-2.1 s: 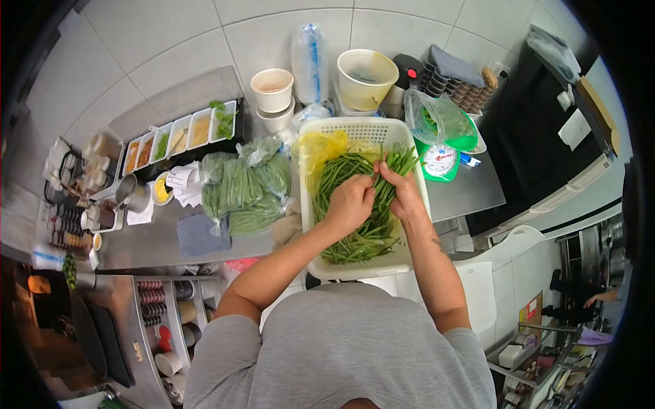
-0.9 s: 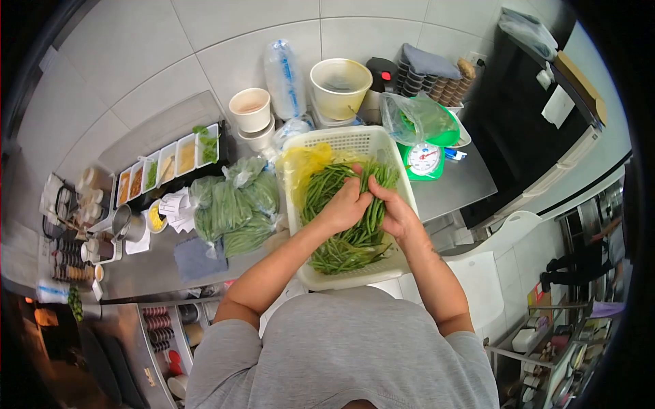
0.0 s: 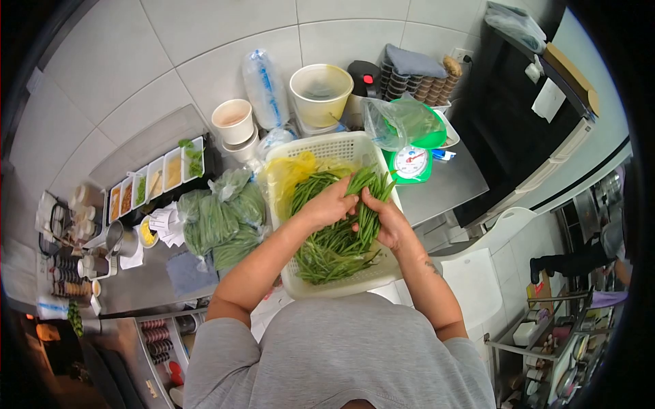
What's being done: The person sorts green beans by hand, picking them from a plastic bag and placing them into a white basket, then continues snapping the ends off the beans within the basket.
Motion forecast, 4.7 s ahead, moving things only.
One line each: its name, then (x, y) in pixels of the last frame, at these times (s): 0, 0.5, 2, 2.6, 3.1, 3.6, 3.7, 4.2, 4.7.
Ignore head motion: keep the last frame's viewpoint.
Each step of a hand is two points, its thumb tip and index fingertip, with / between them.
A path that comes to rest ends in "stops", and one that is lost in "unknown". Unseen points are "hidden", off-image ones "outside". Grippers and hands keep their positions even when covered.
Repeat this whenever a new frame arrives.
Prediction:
large bunch of green beans: (369, 202) (407, 133) (407, 126) stops
small bunch of green beans: hidden (362, 142) (350, 181) (329, 196) (310, 201) (292, 218) (287, 222) (264, 216) (222, 192)
crumpled plastic bag pack with blue print: (276, 141) (276, 141) (276, 141) (276, 141) (276, 141) (276, 141) (276, 141) (276, 141) (256, 143)
left hand: (360, 197)/(363, 179) (358, 153)/(354, 142) (341, 178)/(352, 175) (336, 195)/(341, 192) (314, 195)/(317, 195) (303, 215)/(309, 212) (296, 217)/(303, 214) (272, 211)/(277, 208) (234, 179)/(232, 183)
right hand: (365, 189)/(355, 190) (399, 135)/(411, 120) (334, 187)/(343, 170) (324, 210)/(334, 184) (315, 190)/(324, 164) (248, 81)/(243, 64) (251, 116)/(245, 105) (270, 132)/(270, 121) (260, 119)/(264, 117)

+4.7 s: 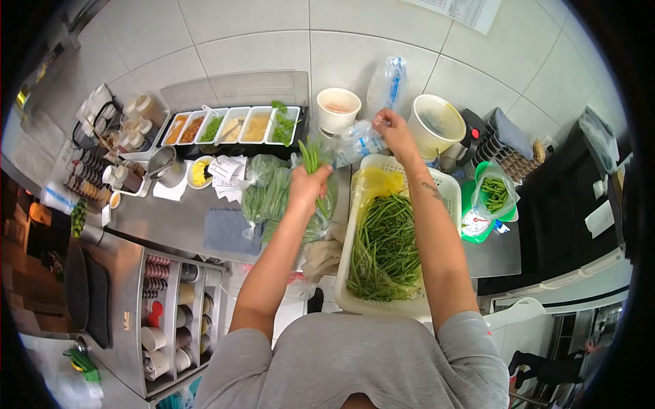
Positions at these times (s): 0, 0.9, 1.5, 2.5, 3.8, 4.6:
small bunch of green beans: (313, 174) (333, 149) (314, 147) (285, 109) (373, 212) (361, 207)
thin clear plastic bag: hidden hidden hidden (385, 141) (442, 203) (422, 232)
crumpled plastic bag pack with blue print: (356, 141) (351, 155) (340, 159) stops
left hand: (331, 167)/(327, 170) (342, 155)/(342, 145) (330, 149)/(327, 148) (308, 114)/(304, 112) (391, 207)/(390, 208) (381, 214)/(374, 214)
right hand: (374, 122)/(376, 122) (362, 141)/(363, 138) (359, 145)/(354, 134) (395, 113)/(394, 106) (473, 202)/(464, 188) (485, 245)/(497, 244)

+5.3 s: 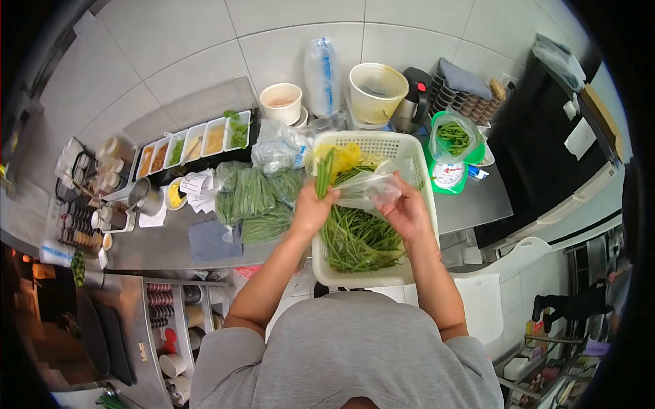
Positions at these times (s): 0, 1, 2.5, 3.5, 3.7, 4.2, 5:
clear bag for portioned green beans: (452, 137) (452, 137) (463, 107) (377, 192) (377, 198) (374, 195) (365, 215)
large bunch of green beans: (452, 137) (452, 137) (460, 115) (376, 205) (374, 206) (367, 209) (358, 213)
small bunch of green beans: (323, 182) (327, 218) hidden hidden hidden hidden hidden
thin clear plastic bag: (366, 187) (383, 169) (350, 163) (337, 166) stops
left hand: (335, 193)/(329, 190) (353, 203)/(346, 206) (299, 170)/(304, 161) (382, 173)/(384, 156) (388, 182)/(392, 176) (386, 169)/(386, 166) (358, 249)/(368, 236)
right hand: (398, 172)/(389, 169) (355, 197)/(356, 191) (475, 113)/(475, 104) (394, 189)/(406, 145) (356, 229)/(370, 180) (370, 206)/(379, 188) (372, 213)/(369, 217)

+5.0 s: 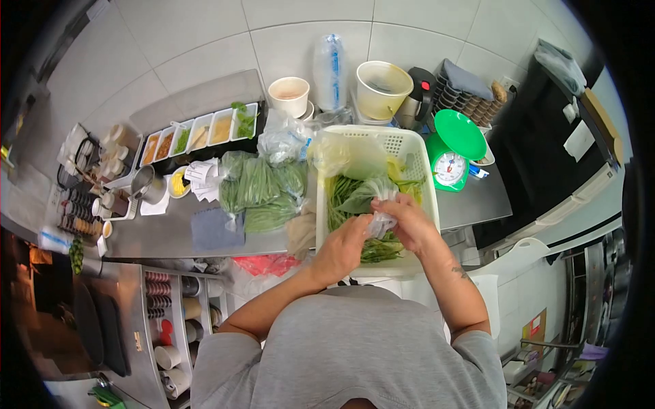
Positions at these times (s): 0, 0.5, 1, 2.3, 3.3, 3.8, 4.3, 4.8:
clear bag for portioned green beans: (370, 201) (371, 221) (371, 213) (367, 202) (252, 166) stops
large bunch of green beans: (363, 199) (371, 228) (370, 220) (364, 207) (252, 166) stops
crumpled plastic bag pack with blue print: (285, 138) (285, 138) (285, 138) (285, 138) (274, 120) (340, 104) (338, 147) (337, 162)
left hand: (363, 236)/(373, 222) (368, 178)/(370, 179) (368, 193)/(367, 176) (365, 212)/(363, 179) (267, 154)/(238, 128) (292, 147)/(295, 146) (306, 143)/(304, 148) (320, 165)/(321, 157)
right hand: (377, 200)/(374, 204) (387, 199)/(380, 187) (381, 200)/(377, 186) (361, 188)/(359, 181) (295, 83)/(295, 87) (395, 84)/(392, 83) (373, 128)/(387, 119) (350, 157)/(347, 163)

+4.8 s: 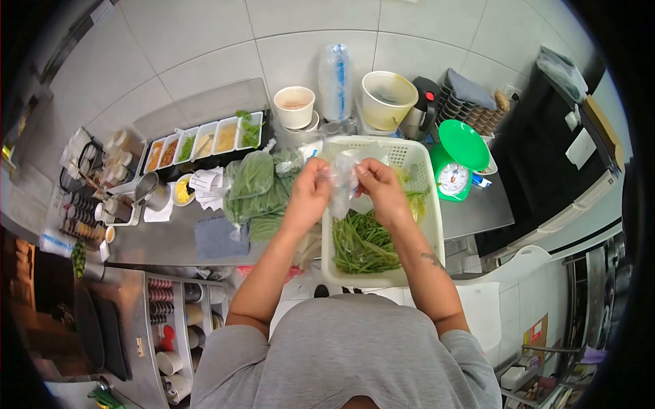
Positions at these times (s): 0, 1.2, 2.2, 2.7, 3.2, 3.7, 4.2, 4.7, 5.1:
crumpled plastic bag pack with blue print: (343, 174) (369, 147) (317, 127) (334, 124) stops
few loose green beans: hidden hidden hidden hidden (383, 258) (394, 259) (389, 265) (396, 203) (376, 182)
left hand: (327, 178)/(327, 170) (341, 156)/(341, 151) (316, 149)/(315, 150) (368, 242)/(372, 239) (359, 213)/(363, 205) (389, 273)/(391, 261) (392, 272)/(391, 268) (393, 215)/(391, 216) (385, 229)/(387, 220)
right hand: (356, 170)/(353, 176) (409, 146)/(407, 147) (336, 116)/(336, 105) (394, 259)/(393, 250) (411, 221)/(410, 212) (387, 204)/(390, 200) (390, 205)/(394, 202) (397, 212)/(396, 211) (393, 201)/(394, 205)

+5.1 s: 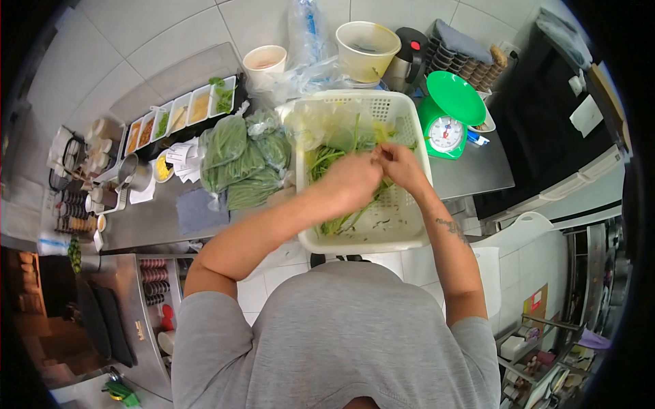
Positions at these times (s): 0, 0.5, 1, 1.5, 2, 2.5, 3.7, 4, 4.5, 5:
single green bean: hidden hidden hidden (355, 156) (360, 161) (367, 157) (368, 153) (390, 148) (384, 147) (396, 139)
left hand: (366, 189)/(368, 178) (335, 230)/(336, 231) (305, 227)/(310, 223) (349, 167)/(342, 162) (361, 168)/(361, 168) (367, 151)/(368, 157) (361, 153)/(356, 146) (357, 152)/(356, 153) (374, 158)/(372, 163) (372, 169)/(371, 175)
right hand: (375, 157)/(377, 161) (376, 147)/(375, 151) (387, 168)/(379, 168) (365, 220)/(369, 220) (366, 165)/(358, 161) (373, 147)/(358, 145) (367, 155)/(364, 165) (401, 137)/(392, 137) (398, 121)/(389, 124) (415, 119)/(403, 120)

